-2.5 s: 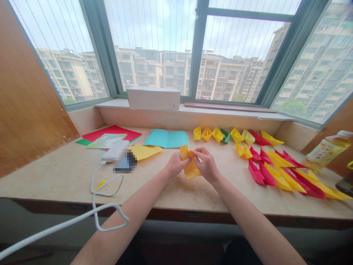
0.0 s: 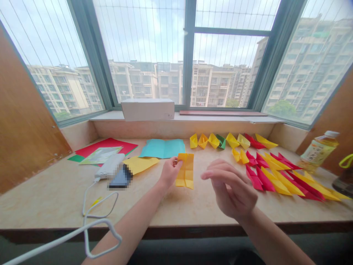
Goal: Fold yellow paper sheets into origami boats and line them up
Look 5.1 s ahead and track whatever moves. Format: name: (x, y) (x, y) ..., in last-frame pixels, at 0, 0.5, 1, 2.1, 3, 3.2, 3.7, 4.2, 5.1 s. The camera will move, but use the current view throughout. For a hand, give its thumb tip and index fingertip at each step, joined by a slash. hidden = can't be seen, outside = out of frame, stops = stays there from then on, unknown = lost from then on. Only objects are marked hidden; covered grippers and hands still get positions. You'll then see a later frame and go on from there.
folded yellow paper sheet: (185, 170) (186, 157) (181, 154) (187, 162) (188, 164) (187, 163) (185, 160) (180, 154) (179, 155)
left hand: (183, 160)/(183, 161) (184, 149)/(184, 151) (177, 148)/(176, 148) (188, 157)/(187, 157) (186, 156)/(189, 155) (186, 155)/(188, 154) (183, 153)/(184, 152) (182, 151)/(181, 149) (182, 152)/(181, 152)

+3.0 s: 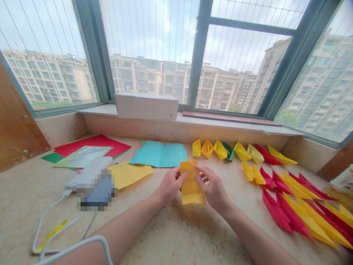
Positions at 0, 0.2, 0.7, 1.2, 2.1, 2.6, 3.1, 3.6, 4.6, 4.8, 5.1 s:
folded yellow paper sheet: (191, 183) (189, 182) (187, 177) (181, 169) (180, 169) (180, 170) (185, 174) (187, 175) stops
left hand: (189, 173)/(192, 170) (189, 172)/(191, 169) (186, 168)/(187, 165) (185, 166)/(183, 161) (185, 166)/(183, 165) (184, 165)/(184, 165) (191, 173)/(188, 170) (195, 179)/(192, 174) (189, 172)/(188, 170) (190, 174)/(189, 174) (191, 175)/(190, 174)
right hand: (197, 176)/(192, 168) (196, 176)/(192, 169) (195, 177)/(191, 169) (191, 183)/(187, 178) (190, 189)/(187, 176) (195, 182)/(190, 180) (200, 174)/(197, 174) (201, 174)/(197, 174) (193, 177)/(189, 176) (194, 177)/(192, 184) (195, 176)/(195, 184)

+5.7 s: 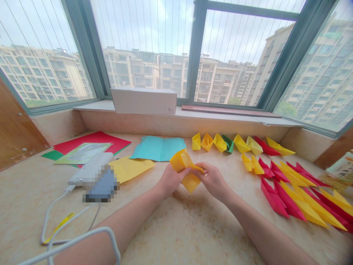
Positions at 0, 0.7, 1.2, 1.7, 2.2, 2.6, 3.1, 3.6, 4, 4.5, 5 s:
folded yellow paper sheet: (187, 170) (187, 170) (188, 171) (187, 169) (190, 170) (183, 163) (186, 164) (186, 165) (185, 164) (187, 166) (188, 167)
right hand: (193, 169)/(192, 170) (193, 171)/(192, 172) (193, 170)/(195, 177) (195, 166)/(191, 168) (198, 163)/(199, 164) (197, 163)/(194, 158) (200, 162)/(194, 158) (199, 163)/(194, 161) (199, 163)/(197, 161) (197, 164)/(199, 161) (199, 163)/(196, 162)

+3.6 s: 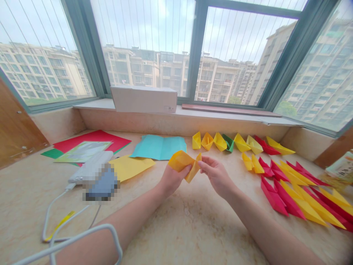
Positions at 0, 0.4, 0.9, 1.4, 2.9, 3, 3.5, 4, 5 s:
folded yellow paper sheet: (186, 163) (186, 163) (187, 164) (188, 166) (186, 163) (186, 163) (192, 182) (192, 183) (193, 187)
right hand: (199, 162)/(195, 160) (199, 162)/(198, 160) (198, 163)/(199, 159) (199, 162)/(196, 161) (199, 162)/(195, 166) (199, 161)/(196, 164) (198, 167)/(193, 168) (197, 166)/(192, 168) (196, 169)/(194, 175)

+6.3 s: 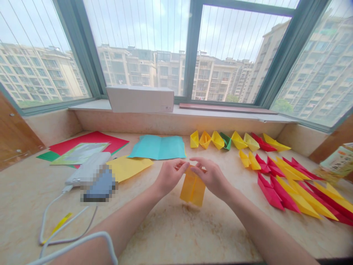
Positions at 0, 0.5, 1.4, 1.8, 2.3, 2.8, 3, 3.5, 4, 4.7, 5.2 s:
folded yellow paper sheet: (193, 186) (192, 180) (189, 181) (187, 182) (188, 181) (189, 178) (190, 177) (188, 171) (191, 174) (195, 173) (197, 176)
left hand: (190, 164)/(192, 167) (192, 168)/(195, 164) (191, 170)/(194, 160) (191, 169)/(193, 164) (190, 169)/(194, 165) (185, 161)/(191, 160) (186, 161)/(189, 172) (186, 158)/(187, 160) (189, 160)/(186, 164) (191, 162)/(192, 168) (193, 164)/(193, 174)
right hand: (193, 168)/(189, 163) (197, 160)/(194, 159) (196, 163)/(192, 156) (195, 167)/(192, 153) (194, 170)/(191, 155) (198, 164)/(196, 150) (197, 164)/(195, 152) (194, 164)/(196, 149) (195, 167)/(194, 155) (195, 165)/(194, 161) (194, 167)/(194, 161)

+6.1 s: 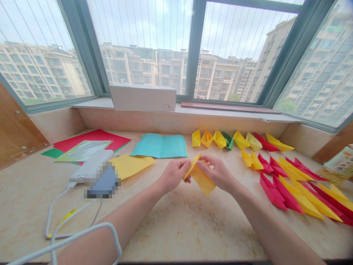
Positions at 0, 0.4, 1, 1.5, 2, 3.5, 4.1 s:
folded yellow paper sheet: (201, 174) (201, 175) (199, 173) (199, 176) (199, 175) (196, 181) (198, 182)
right hand: (198, 163)/(195, 163) (198, 163)/(197, 166) (199, 163)/(198, 168) (203, 164)/(203, 167) (204, 162)/(203, 162) (201, 164)/(196, 164) (200, 165)/(195, 157)

